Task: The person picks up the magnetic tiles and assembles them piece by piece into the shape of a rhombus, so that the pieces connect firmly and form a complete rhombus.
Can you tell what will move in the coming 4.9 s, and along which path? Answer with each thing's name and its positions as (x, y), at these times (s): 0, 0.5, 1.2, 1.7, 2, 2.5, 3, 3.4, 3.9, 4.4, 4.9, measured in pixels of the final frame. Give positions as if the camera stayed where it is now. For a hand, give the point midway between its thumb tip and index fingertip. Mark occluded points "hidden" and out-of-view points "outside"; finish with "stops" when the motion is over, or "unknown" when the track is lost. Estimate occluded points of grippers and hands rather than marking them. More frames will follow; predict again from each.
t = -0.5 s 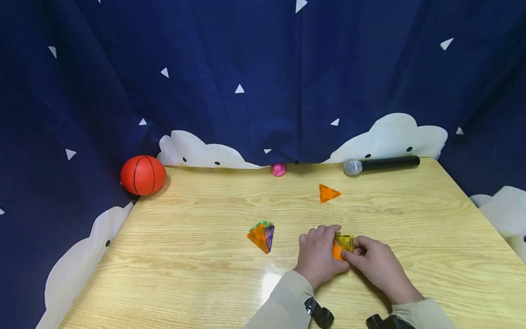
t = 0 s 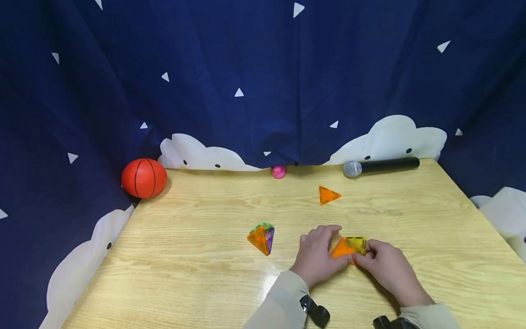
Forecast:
orange and yellow magnetic tile assembly: (349, 248) (366, 259) stops
orange triangular magnetic tile: (328, 196) (328, 196) (330, 196) (329, 195) (328, 198) (327, 199) (325, 200) (321, 208) (314, 214) (309, 219) (317, 236)
left hand: (348, 241) (343, 219) (335, 194) (334, 193) (334, 195) (335, 198) (329, 202) (329, 209) (317, 212) (311, 219) (316, 234)
right hand: (361, 258) (379, 269) stops

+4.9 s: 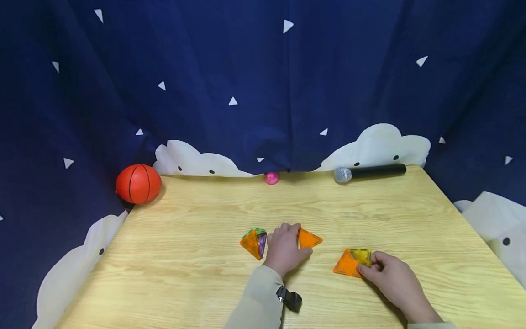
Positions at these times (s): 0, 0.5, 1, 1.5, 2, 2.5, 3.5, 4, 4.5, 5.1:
orange and yellow magnetic tile assembly: (353, 261) (352, 261) (351, 261) (343, 257) (332, 255) (332, 253) (330, 254) stops
orange triangular magnetic tile: (308, 239) (312, 248) (314, 248) (313, 245) (315, 245) (320, 247) stops
left hand: (307, 237) (312, 245) (315, 242) (313, 250) (317, 248) (324, 247) (330, 246) (324, 243) (324, 237) (317, 230)
right hand: (365, 268) (366, 270) (364, 269) (356, 265) (341, 260) (340, 255) (334, 252) stops

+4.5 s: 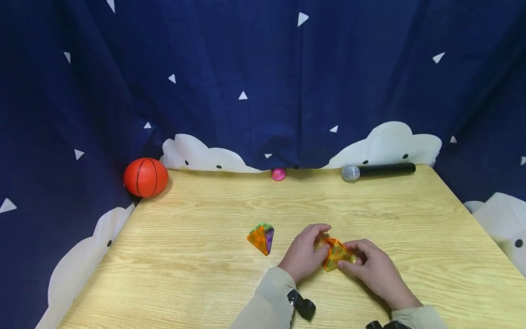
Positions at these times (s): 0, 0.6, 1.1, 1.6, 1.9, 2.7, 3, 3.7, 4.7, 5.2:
orange and yellow magnetic tile assembly: (338, 255) (336, 255) (336, 255) (336, 255) (336, 255) (335, 255) (335, 255) (327, 249) (314, 245) (314, 244)
orange, green and purple magnetic tile pyramid: (261, 239) (261, 239) (261, 239) (261, 239) (263, 239) (265, 240) (266, 239) (271, 238) (286, 238) (292, 240)
left hand: (332, 234) (327, 228) (282, 228) (258, 222) (257, 228) (263, 238) (265, 238) (269, 236) (284, 234) (289, 237)
right hand: (342, 255) (342, 254) (342, 255) (342, 255) (343, 255) (343, 256) (343, 255) (334, 248) (321, 244) (321, 244)

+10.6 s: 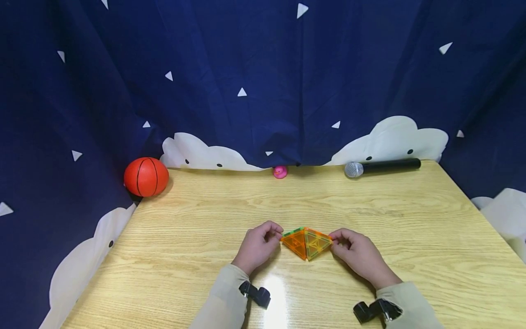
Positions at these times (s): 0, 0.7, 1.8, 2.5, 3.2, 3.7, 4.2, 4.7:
left hand: (283, 235) (284, 235) (284, 235) (284, 233) (291, 240) stops
right hand: (333, 242) (333, 242) (333, 241) (334, 241) (330, 241) (323, 240) stops

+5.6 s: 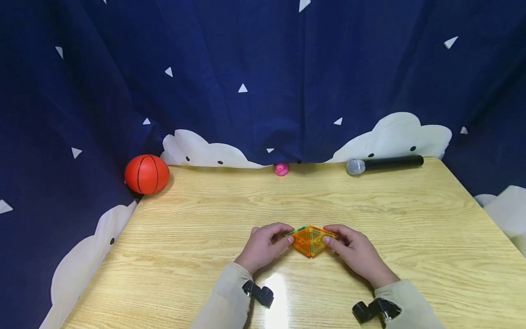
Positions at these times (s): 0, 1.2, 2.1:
orange and yellow magnetic tile assembly: (320, 240) (327, 242) (316, 229)
orange, green and purple magnetic tile pyramid: (302, 240) (308, 242) (299, 226)
left hand: (296, 234) (297, 237) (291, 219)

